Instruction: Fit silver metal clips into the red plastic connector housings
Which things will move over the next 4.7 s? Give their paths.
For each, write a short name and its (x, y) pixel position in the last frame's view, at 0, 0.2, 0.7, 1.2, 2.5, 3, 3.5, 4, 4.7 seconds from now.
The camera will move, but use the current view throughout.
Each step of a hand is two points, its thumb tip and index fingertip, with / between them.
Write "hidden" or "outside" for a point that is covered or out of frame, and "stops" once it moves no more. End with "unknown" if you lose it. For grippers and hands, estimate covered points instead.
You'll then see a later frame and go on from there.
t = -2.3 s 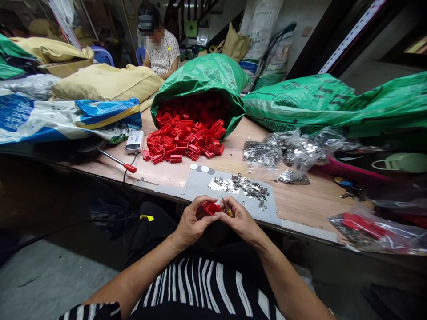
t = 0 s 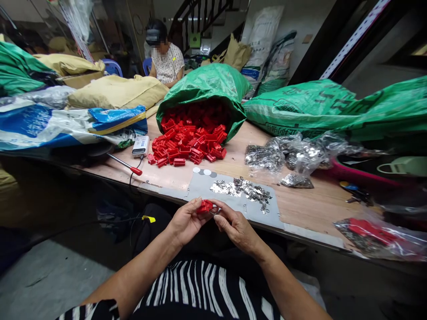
red plastic connector housing: (206, 207) (205, 209) (206, 218) hidden hidden hidden hidden hidden hidden
red plastic connector housing: hidden hidden hidden hidden (194, 186) (206, 220) (208, 219) (210, 215) (212, 214)
small yellow-handled screwdriver: (218, 211) (217, 212) (217, 213) hidden (206, 184) (220, 220) hidden hidden (233, 211)
silver metal clip: hidden hidden hidden hidden hidden hidden hidden (263, 205) (224, 211)
left hand: (202, 198)/(203, 201) (201, 199)/(206, 202) (204, 210)/(206, 212) (196, 218)/(197, 218) (203, 220)/(207, 217) (209, 219)/(208, 213) (214, 224)/(212, 212) (210, 220)/(213, 207) (214, 217)/(215, 210)
right hand: (215, 215)/(208, 200) (215, 214)/(207, 203) (219, 208)/(210, 205) (211, 199)/(205, 197) (200, 184)/(202, 188) (218, 221)/(216, 227) (264, 209)/(260, 207) (263, 209)/(261, 206) (226, 210)/(224, 208)

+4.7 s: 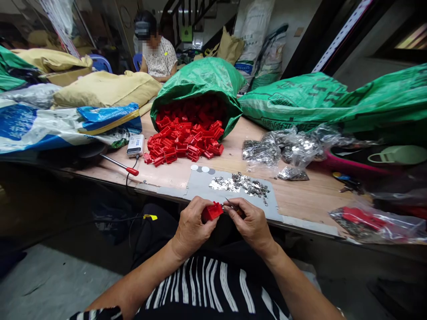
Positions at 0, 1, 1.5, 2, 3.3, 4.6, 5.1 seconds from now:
right hand: (227, 206)/(225, 205) (224, 211)/(219, 214) (224, 207)/(225, 210) (224, 208)/(228, 215) (223, 208)/(224, 212) stops

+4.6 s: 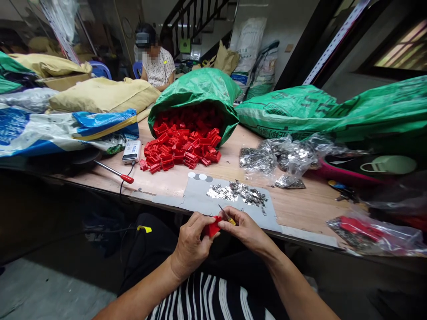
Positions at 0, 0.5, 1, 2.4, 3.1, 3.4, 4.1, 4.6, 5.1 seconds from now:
red plastic connector housing: (214, 227) (214, 225) (207, 205) (211, 227) (206, 221) (203, 213) (209, 210) (212, 211) (213, 209)
small yellow-handled screwdriver: (228, 218) (228, 216) (227, 201) (228, 222) (233, 201) (235, 194) (224, 217) (232, 216) hidden
silver metal clip: hidden hidden hidden hidden hidden (225, 193) (219, 216) (226, 218) hidden
left hand: (213, 230)/(218, 222) (212, 227)/(218, 219) (211, 209)/(206, 199) (217, 237)/(210, 224) (209, 225)/(207, 211) (205, 216)/(202, 200) (213, 212)/(211, 196) (215, 215)/(214, 198) (219, 216)/(218, 198)
right hand: (218, 221)/(223, 223) (217, 219)/(222, 220) (217, 203)/(216, 203) (222, 228)/(218, 221) (224, 194)/(223, 196) (226, 192)/(227, 193) (220, 219)/(216, 221) (222, 221)/(222, 216) (221, 217)/(214, 216)

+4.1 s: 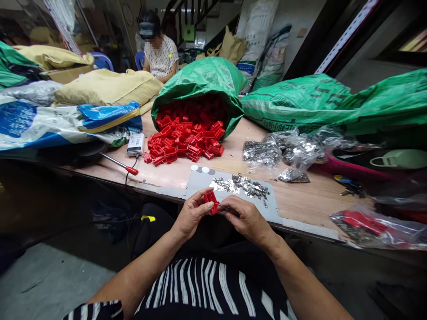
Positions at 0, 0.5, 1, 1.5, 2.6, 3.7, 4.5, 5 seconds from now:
small yellow-handled screwdriver: (226, 208) (234, 207) hidden hidden (228, 211) (236, 210) (236, 208) (230, 203)
left hand: (215, 203)/(214, 188) (217, 206)/(216, 190) (221, 207)/(221, 190) (221, 201)/(218, 186) (221, 206)/(221, 188) (220, 210)/(218, 188) (220, 211)/(218, 192) (217, 208)/(211, 196)
right hand: (222, 210)/(218, 212) (224, 212)/(224, 208) (223, 208)/(216, 207) (224, 204)/(219, 204) (226, 210)/(221, 208) (230, 208)/(229, 206) (228, 208)/(228, 207) (223, 203)/(223, 199)

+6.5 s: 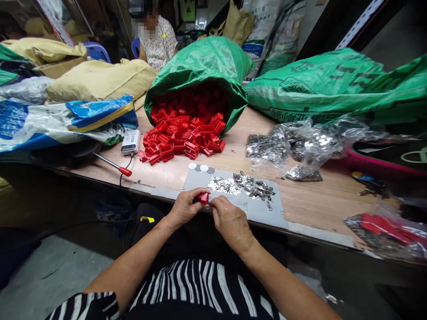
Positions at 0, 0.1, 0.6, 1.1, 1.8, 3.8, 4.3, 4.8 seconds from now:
red plastic connector housing: (203, 197) (203, 197) (203, 204) (212, 215) (207, 223) hidden hidden hidden
small yellow-handled screwdriver: (211, 204) (212, 204) (226, 213) (226, 215) hidden hidden hidden hidden
left hand: (208, 205)/(212, 193) (208, 205)/(211, 194) (211, 203)/(207, 196) (209, 208)/(210, 210) (209, 220)/(209, 218) unknown
right hand: (215, 205)/(211, 207) (214, 205)/(210, 207) (226, 213)/(219, 204) (223, 219)/(215, 208) (241, 221)/(232, 215) (177, 132)/(179, 115) (173, 143)/(181, 135) (191, 139)/(194, 129)

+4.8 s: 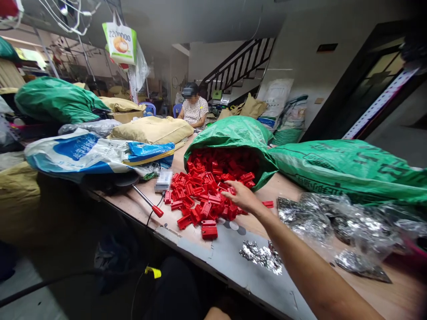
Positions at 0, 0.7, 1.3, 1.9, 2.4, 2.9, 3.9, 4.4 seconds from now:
red plastic connector housing: hidden hidden hidden (235, 223) (236, 232) (238, 235) (244, 296) (248, 301)
right hand: (223, 192)/(224, 182) (260, 210)/(259, 205) (244, 206)/(244, 202) (232, 222)/(231, 215) (232, 231)/(229, 223) (237, 230)/(233, 221) (267, 312)/(255, 276) (285, 273)/(281, 271)

